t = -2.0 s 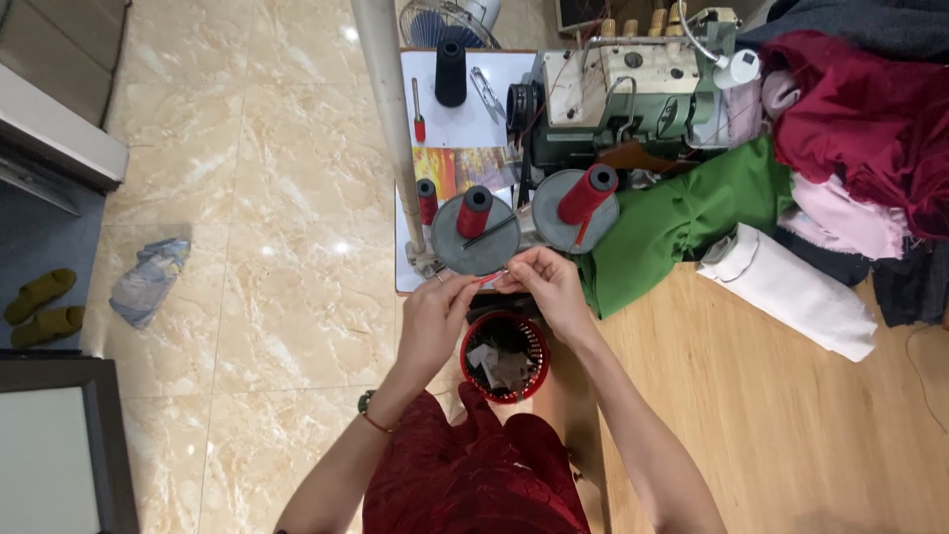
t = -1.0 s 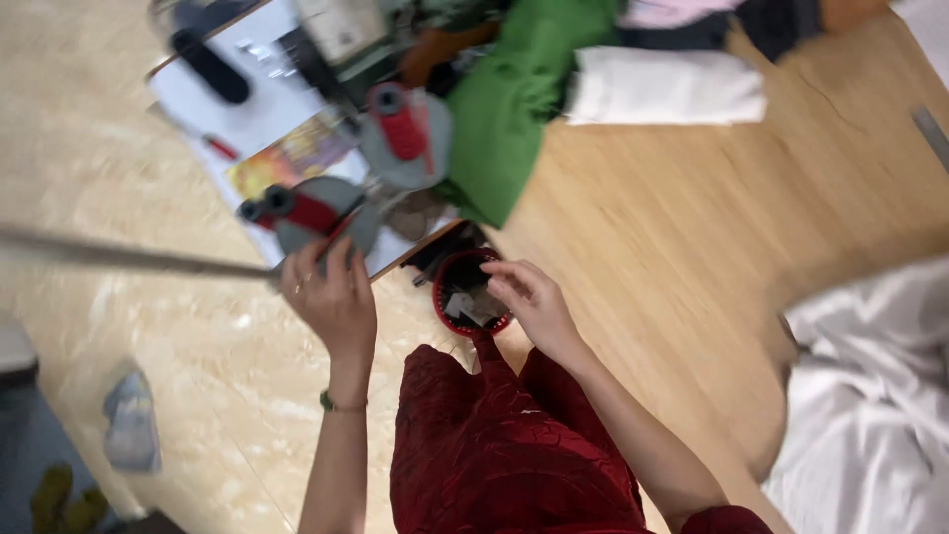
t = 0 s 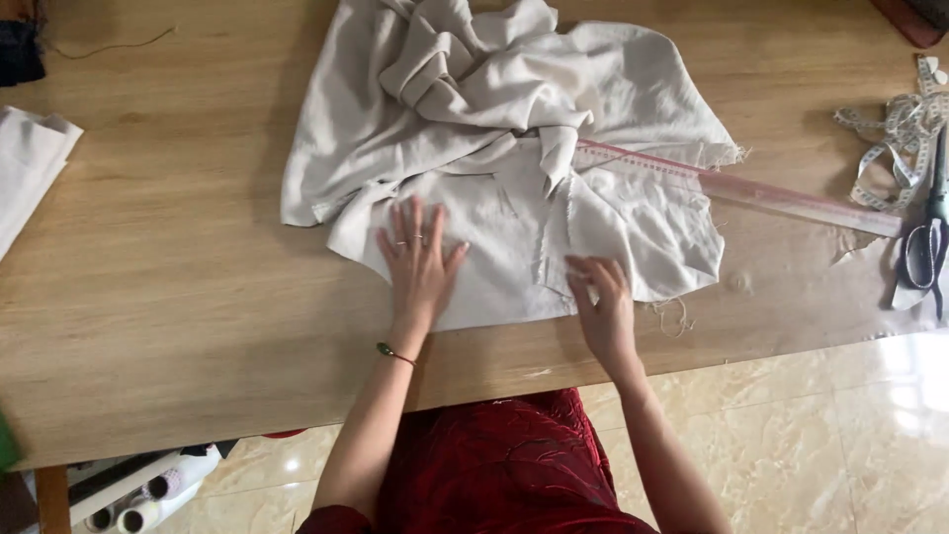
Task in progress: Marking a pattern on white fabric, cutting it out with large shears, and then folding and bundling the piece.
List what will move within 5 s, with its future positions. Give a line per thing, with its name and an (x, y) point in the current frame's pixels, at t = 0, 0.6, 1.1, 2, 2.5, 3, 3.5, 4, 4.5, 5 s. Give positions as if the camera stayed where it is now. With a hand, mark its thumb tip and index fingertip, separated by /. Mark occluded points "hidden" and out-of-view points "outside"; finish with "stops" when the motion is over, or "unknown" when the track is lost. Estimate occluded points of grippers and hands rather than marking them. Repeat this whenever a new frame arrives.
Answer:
large frayed white fabric: (512, 163) (499, 163) (488, 175) (487, 178) (440, 170) (432, 155) (445, 205) (442, 190) (465, 188) (521, 169)
clear ruler with red markings: (734, 188) (732, 188) (776, 135) (746, 100) stops
left hand: (466, 249)/(441, 209) (395, 201)/(381, 189) (316, 128)/(291, 108) (275, 33)/(267, 48) (351, 101)/(309, 65) (467, 328)/(453, 271) (392, 348)/(393, 341) (258, 162)/(196, 153) (291, 215)/(264, 225) (512, 205)/(503, 160)
right hand: (568, 273)/(566, 255) (599, 178)/(615, 154) (724, 76)/(719, 73) (614, 60)/(616, 56) (456, 1)/outside (521, 263)/(493, 212) (662, 276)/(657, 283) (572, 119)/(578, 76) (618, 157)/(637, 126) (650, 187)/(684, 165)

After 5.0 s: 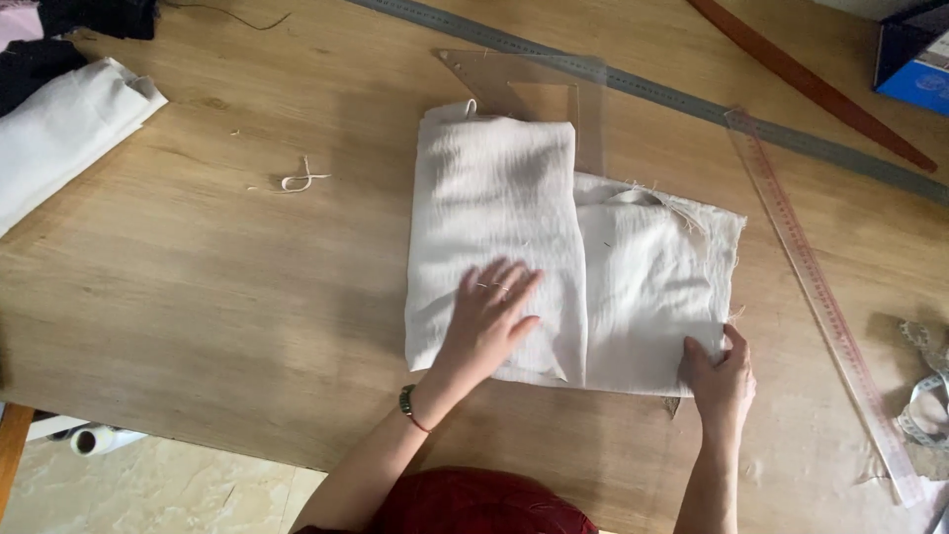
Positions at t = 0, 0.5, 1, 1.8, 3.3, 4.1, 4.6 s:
large frayed white fabric: (564, 260) (506, 248) (519, 249) (473, 251) (431, 361) (305, 379) (302, 385)
folded white cut fabric piece: (71, 136) (71, 136) (71, 136) (71, 136) (112, 133) (330, 282) (295, 307)
left hand: (537, 321)/(543, 277) (494, 323)/(500, 279) (437, 297)/(414, 262) (421, 271)/(413, 229) (55, 158)/(33, 113) (175, 285)/(234, 287) (206, 392)/(188, 374)
right hand: (686, 339)/(729, 327) (503, 297)/(514, 255) (555, 289)/(588, 271) (394, 330)/(418, 289) (400, 334)/(419, 332) (332, 258)/(342, 255) (277, 351)/(308, 292)

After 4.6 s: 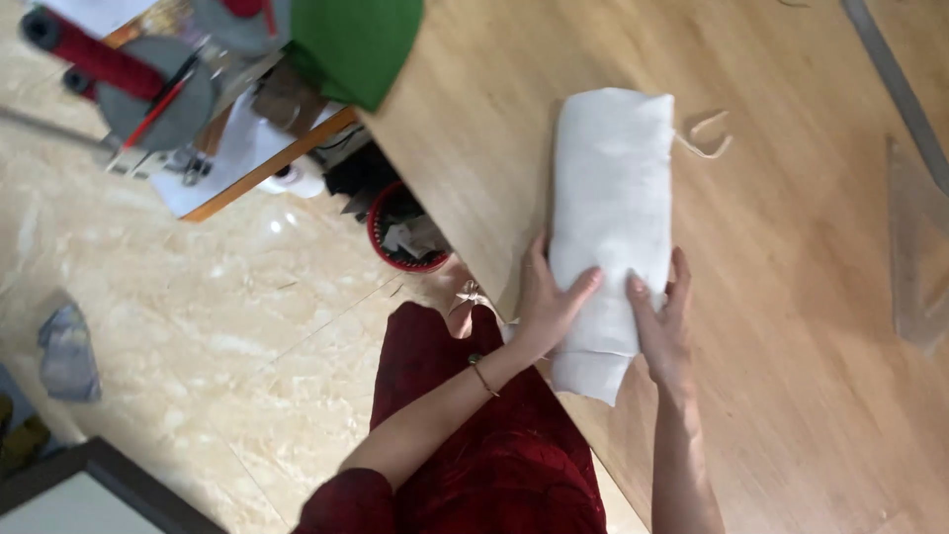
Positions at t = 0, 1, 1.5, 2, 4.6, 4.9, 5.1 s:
large frayed white fabric: (550, 299) (558, 318) stops
folded white cut fabric piece: (611, 237) (624, 221) stops
white fabric tie strip: hidden hidden hidden hidden (428, 221) (371, 195) (305, 169)
left hand: (600, 275)/(540, 233) (390, 265)/(397, 267) (426, 226)/(413, 218) (372, 208)/(374, 203) (442, 224)/(442, 233) (364, 199)/(363, 202) (311, 153)/(313, 167)
right hand: (633, 277)/(681, 250) (606, 242)/(627, 195) unknown

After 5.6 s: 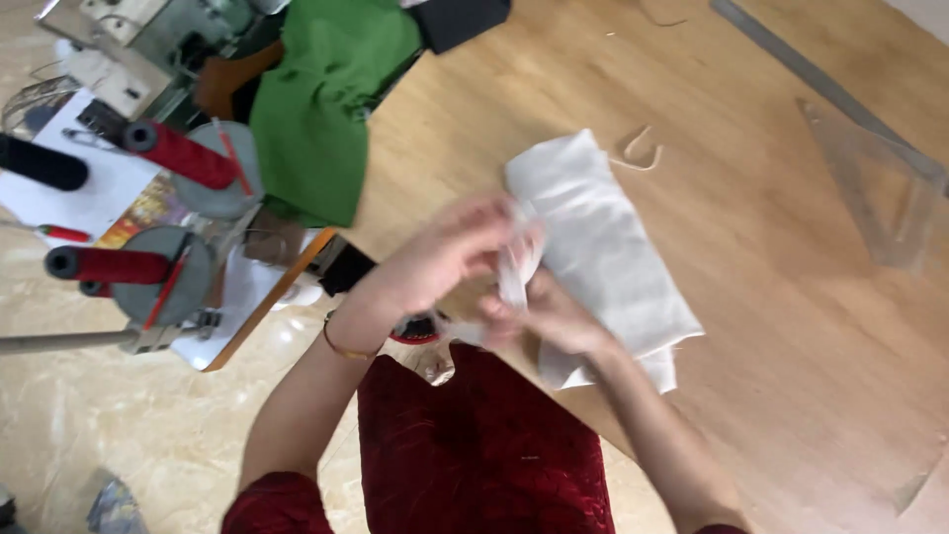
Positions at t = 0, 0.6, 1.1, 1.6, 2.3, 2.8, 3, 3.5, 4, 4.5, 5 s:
large frayed white fabric: (571, 368) (571, 368) (571, 368) (608, 230) (590, 279) (603, 280) (599, 273) (602, 280) (594, 283) (598, 282) (598, 276)
folded white cut fabric piece: (605, 252) (605, 252) (605, 252) (623, 329) (512, 277) (523, 275) (520, 270) (523, 265) (518, 269) (516, 273) (496, 273)
white fabric tie strip: (515, 270) (594, 238) (585, 259) (504, 247) (628, 268) (626, 290) (619, 280) (626, 280) (613, 301) (620, 294) (608, 291)
left hand: (517, 226)/(532, 237) (531, 268)/(554, 271) (515, 259)/(530, 261) (560, 199)/(569, 211) (617, 251)/(609, 270) (650, 308)/(611, 311) (630, 281)/(582, 298) (638, 274)/(601, 290) (613, 299)/(603, 307) (616, 284)/(618, 289) (579, 290)/(577, 288)
right hand: (486, 308)/(472, 269) (696, 232)/(691, 251) (688, 251)/(678, 254) (665, 226)/(650, 198) (667, 300)/(650, 300) (626, 245)/(616, 234) (615, 222)/(613, 195) (643, 306)/(645, 308) (641, 291)/(633, 274) (632, 308)/(630, 301) (659, 300)/(644, 315)

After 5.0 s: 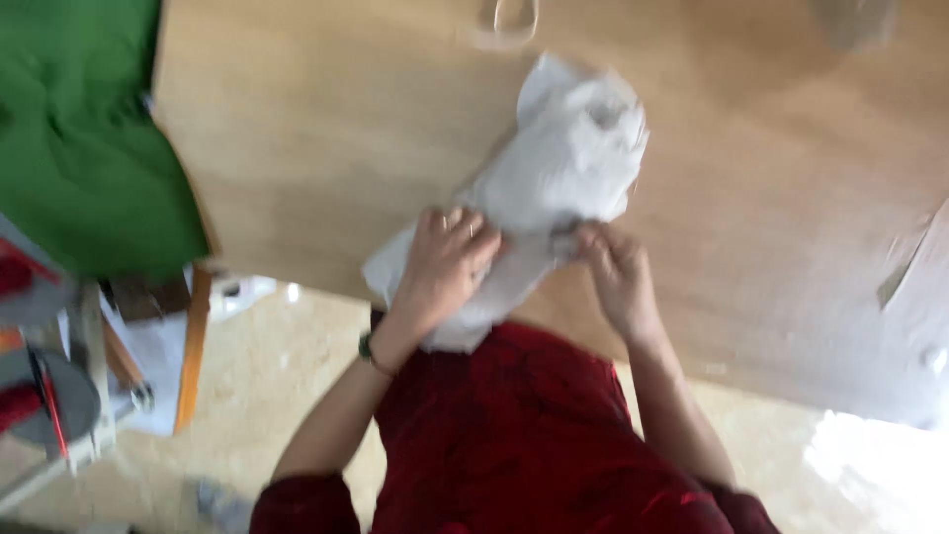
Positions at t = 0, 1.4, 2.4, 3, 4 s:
large frayed white fabric: (519, 208) (520, 221) (522, 209) (520, 215) outside
folded white cut fabric piece: (397, 264) (423, 260) (426, 250) (410, 257) (128, 169)
white fabric tie strip: (526, 237) (533, 248) (511, 207) (532, 227) (50, 44)
left hand: (495, 246)/(492, 245) (536, 250)/(556, 259) (550, 251)/(551, 261) (500, 247)/(502, 253) (38, 113)/outside
right hand: (582, 231)/(574, 248) (556, 258)/(539, 234) (557, 232)/(539, 217) (568, 230)/(570, 228) (490, 122)/(508, 64)

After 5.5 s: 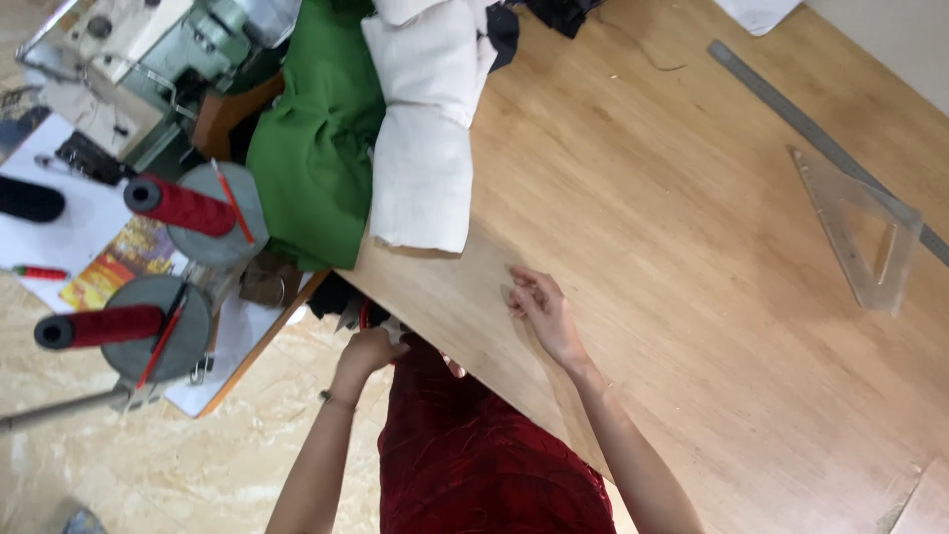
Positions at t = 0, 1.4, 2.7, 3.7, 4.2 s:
folded black fabric: hidden outside (700, 319) (696, 336) (696, 336)
left hand: (412, 350)/(389, 354) outside (691, 371)/(732, 334) (703, 371)/(744, 333) (703, 369)/(743, 331)
right hand: (518, 290)/(514, 270) (600, 316)/(589, 299) outside (909, 457)/(914, 438) outside

